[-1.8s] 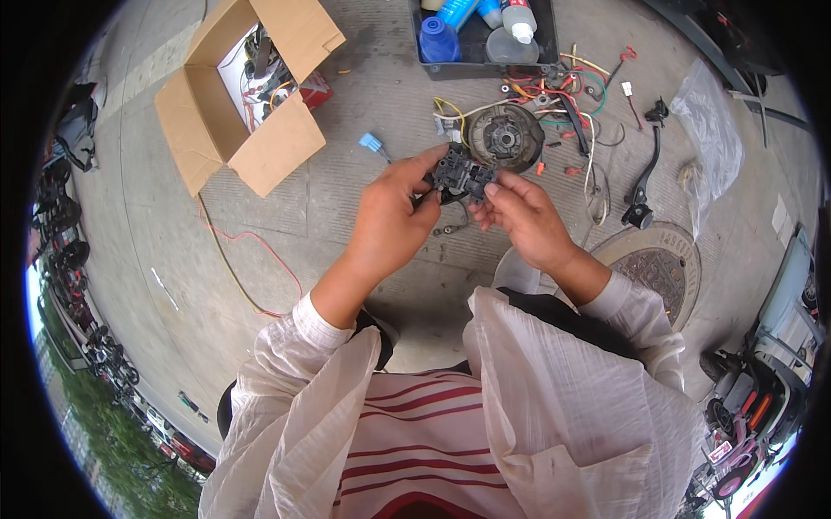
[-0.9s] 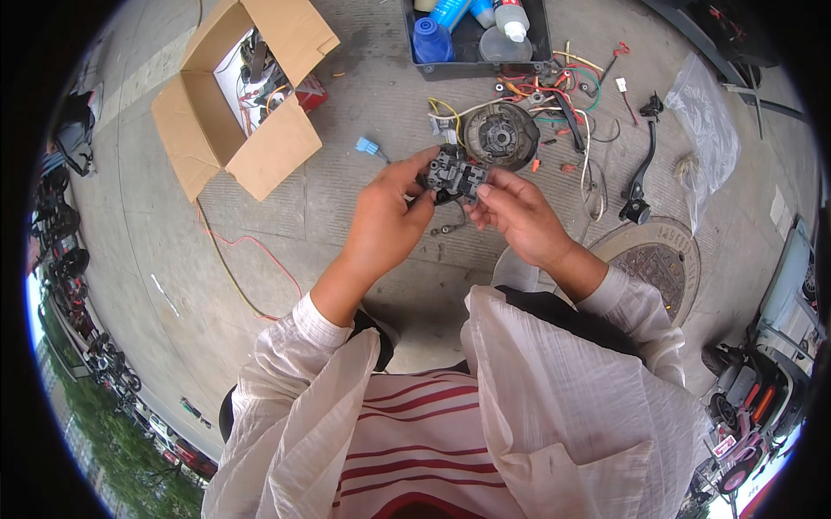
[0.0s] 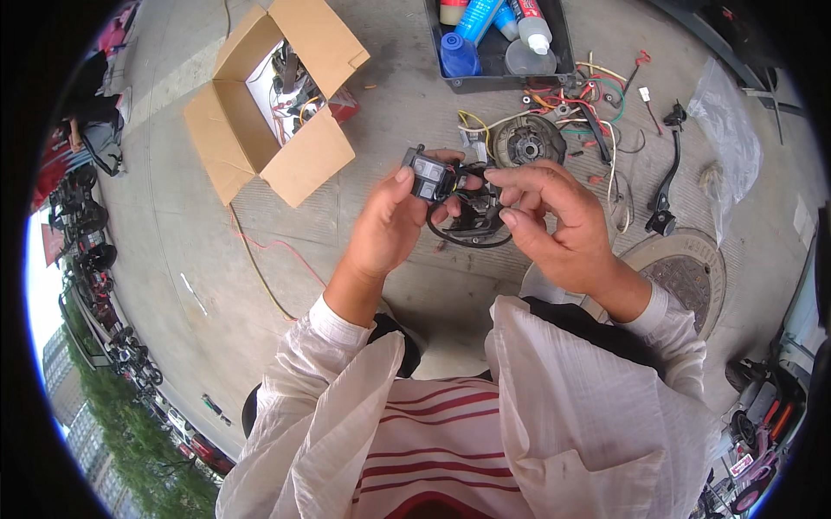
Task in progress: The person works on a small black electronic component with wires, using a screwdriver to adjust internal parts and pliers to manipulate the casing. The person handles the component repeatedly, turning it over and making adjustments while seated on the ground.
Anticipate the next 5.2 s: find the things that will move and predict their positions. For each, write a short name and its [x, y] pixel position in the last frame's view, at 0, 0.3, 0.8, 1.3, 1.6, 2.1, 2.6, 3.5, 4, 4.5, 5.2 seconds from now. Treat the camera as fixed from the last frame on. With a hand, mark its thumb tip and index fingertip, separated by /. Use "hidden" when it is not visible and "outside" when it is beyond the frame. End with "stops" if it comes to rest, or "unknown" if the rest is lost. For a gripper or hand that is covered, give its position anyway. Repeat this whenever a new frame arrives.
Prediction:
black switch assembly with cable: [457, 195] [464, 194] [470, 197] [463, 204] [466, 205] [487, 208] [488, 213] [492, 213] [502, 217] [491, 224] [482, 244]
left hand: [404, 166]/[456, 157] [405, 164]/[469, 167] [409, 173]/[464, 165] [414, 175]/[455, 170] [439, 174]/[463, 179] [419, 183]/[467, 169] [451, 216]/[466, 175] [471, 217]/[476, 198] [476, 253]/[478, 215] [477, 205]/[471, 216] [480, 237]/[500, 183]
right hand: [512, 220]/[493, 182] [501, 222]/[494, 188] [494, 236]/[495, 203] [486, 216]/[485, 187] [483, 224]/[492, 198] [484, 259]/[497, 134] [490, 259]/[485, 165] [501, 244]/[498, 175] [537, 197]/[486, 167] [514, 221]/[483, 171] [539, 204]/[508, 148]

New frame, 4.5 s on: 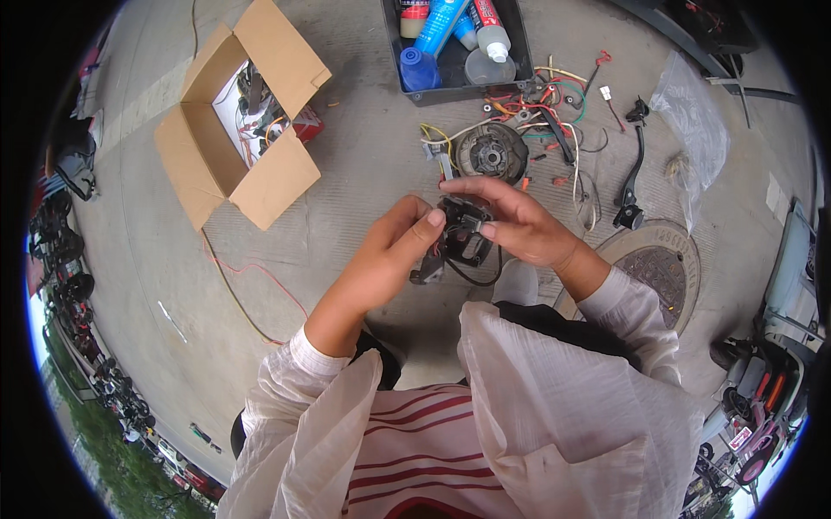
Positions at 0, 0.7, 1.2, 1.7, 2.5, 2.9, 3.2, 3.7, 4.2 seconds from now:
black switch assembly with cable: [458, 235] [451, 254] [242, 303] [223, 283] [265, 220] [235, 215] [247, 234] [232, 320] [255, 365]
left hand: [443, 217]/[439, 228] [448, 249]/[465, 194] [272, 330]/[235, 252] [206, 279]/[214, 240] [250, 209]/[261, 181] [216, 204]/[224, 186] [218, 228]/[228, 200] [210, 317]/[218, 289] [216, 379]/[216, 348]
right hand: [481, 230]/[448, 183] [503, 212]/[471, 159] [543, 165]/[532, 123] unknown

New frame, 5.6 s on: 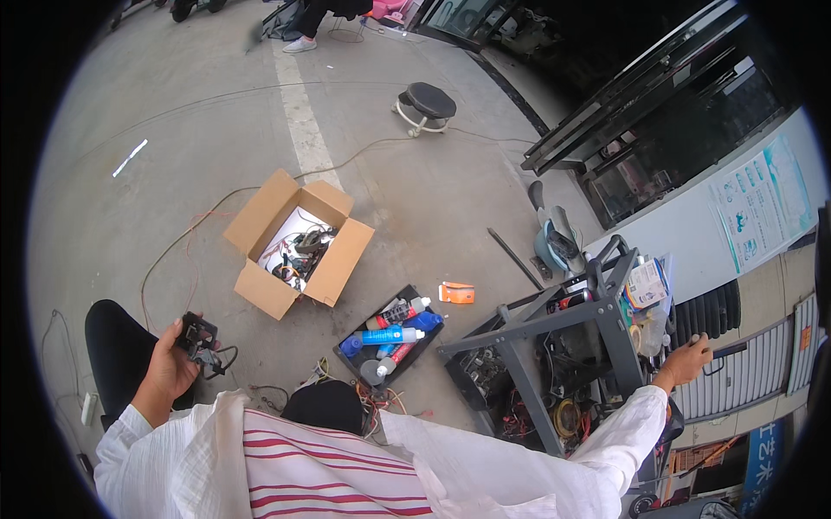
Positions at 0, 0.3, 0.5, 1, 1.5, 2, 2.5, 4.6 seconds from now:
black switch assembly with cable: [200, 340] [228, 280] [248, 272] [264, 278] [246, 272] [240, 276] [241, 280] [239, 305]
brown and beige handled screwdriver: hidden [629, 351] [347, 311] [308, 318] [289, 308] [284, 312] [282, 317] [280, 324]
left hand: [178, 317]/[198, 313] [213, 239]/[243, 256] [246, 229]/[270, 249] [265, 244]/[282, 258] [245, 236]/[264, 251] [239, 241]/[258, 253] [238, 246]/[257, 258] [243, 273]/[249, 288]
right hand: [696, 340]/[706, 336] [579, 364]/[592, 351] [376, 341]/[391, 324] [316, 342]/[329, 329] [298, 333]/[310, 319] [292, 339]/[304, 324] [291, 343]/[304, 330] [293, 346]/[313, 329]

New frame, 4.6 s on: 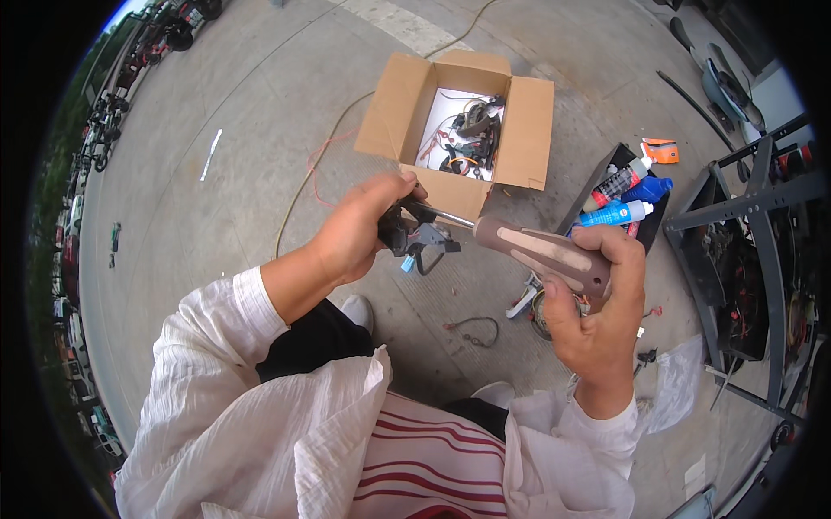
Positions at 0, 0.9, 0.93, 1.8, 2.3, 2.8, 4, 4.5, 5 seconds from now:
black switch assembly with cable: [412, 230] [368, 179] [368, 180] [375, 190] [376, 190] [377, 191] [384, 205] [375, 205] [377, 208]
brown and beige handled screwdriver: [513, 239] [462, 245] [461, 245] [455, 246] [451, 246] [451, 246] [475, 248] [465, 242] [470, 239]
left hand: [401, 175]/[421, 197] [347, 125]/[378, 144] [348, 126]/[378, 145] [360, 134]/[388, 154] [360, 135]/[386, 155] [361, 136]/[387, 157] [373, 160]/[392, 179] [367, 160]/[384, 178] [366, 160]/[384, 179]
right hand: [550, 275]/[586, 230] [500, 264]/[461, 262] [500, 264]/[461, 263] [492, 269]/[458, 257] [488, 273]/[455, 257] [488, 272]/[456, 257] [471, 283]/[512, 249] [483, 277]/[516, 238] [487, 279]/[529, 234]

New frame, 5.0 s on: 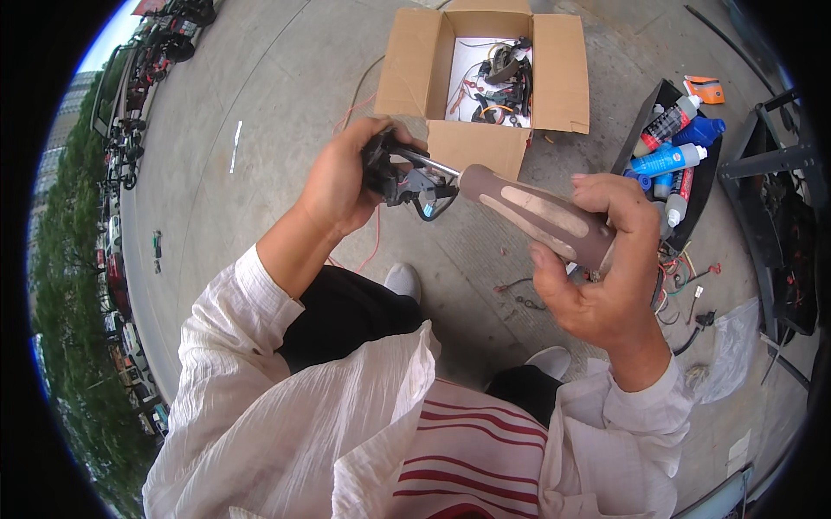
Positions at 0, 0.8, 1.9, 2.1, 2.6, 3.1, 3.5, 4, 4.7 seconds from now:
black switch assembly with cable: [399, 171] [399, 171] [402, 171] [402, 171] [407, 173] [408, 172] [398, 163] [387, 154] [375, 136]
brown and beige handled screwdriver: [504, 197] [505, 196] [506, 201] [511, 197] [515, 201] [523, 187] [517, 177] [525, 175] [504, 230]
left hand: [378, 120]/[401, 138] [377, 122]/[401, 140] [381, 119]/[405, 139] [381, 120]/[407, 139] [385, 120]/[411, 138] [384, 120]/[411, 138] [376, 114]/[401, 132] [368, 105]/[399, 121] [338, 86]/[377, 96]
right hand: [530, 246]/[579, 187] [539, 243]/[568, 196] [540, 253]/[578, 192] [546, 250]/[576, 197] [546, 250]/[583, 191] [571, 235]/[593, 182] [582, 191]/[565, 187] [585, 233]/[596, 177] [558, 294]/[579, 238]

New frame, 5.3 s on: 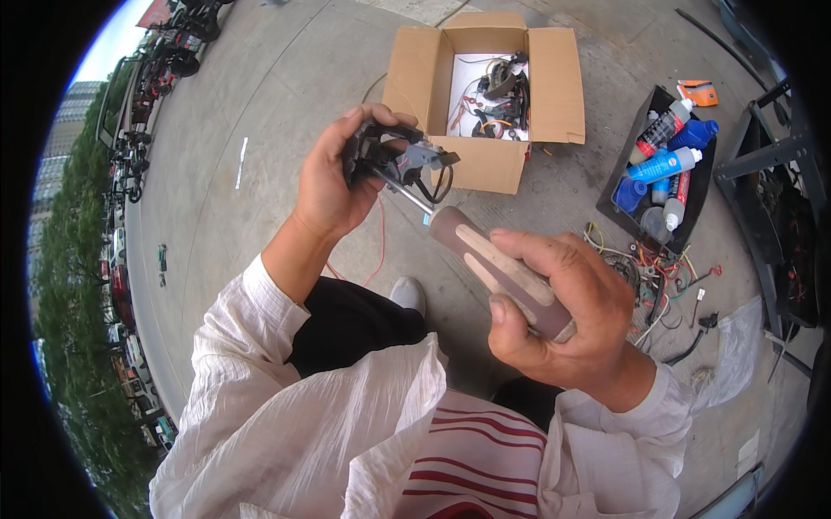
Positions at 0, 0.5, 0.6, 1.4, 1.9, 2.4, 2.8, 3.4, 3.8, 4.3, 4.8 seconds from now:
black switch assembly with cable: [390, 154] [390, 156] [389, 155] [395, 165] [396, 166] [397, 171] [392, 170] [382, 158] [381, 167] [374, 164] [386, 167]
brown and beige handled screwdriver: [473, 247] [469, 252] [467, 250] [469, 244] [480, 245] [487, 234] [472, 236] [484, 241] [459, 255] [464, 257] [455, 250]
left hand: [350, 107]/[388, 119] [352, 111]/[390, 123] [353, 112]/[390, 122] [359, 127]/[389, 135] [366, 125]/[393, 134] [369, 130]/[394, 139] [359, 127]/[388, 138] [340, 122]/[376, 125] [336, 130]/[372, 134] [333, 123]/[371, 127] [349, 128]/[381, 137]
right hand: [496, 300]/[507, 235] [491, 306]/[501, 240] [493, 306]/[494, 246] [491, 279]/[483, 253] [479, 295]/[515, 235] [500, 278]/[533, 225] [508, 291]/[523, 231] [506, 294]/[502, 231] [473, 294]/[470, 261] [481, 295]/[465, 238] [479, 293]/[467, 246]

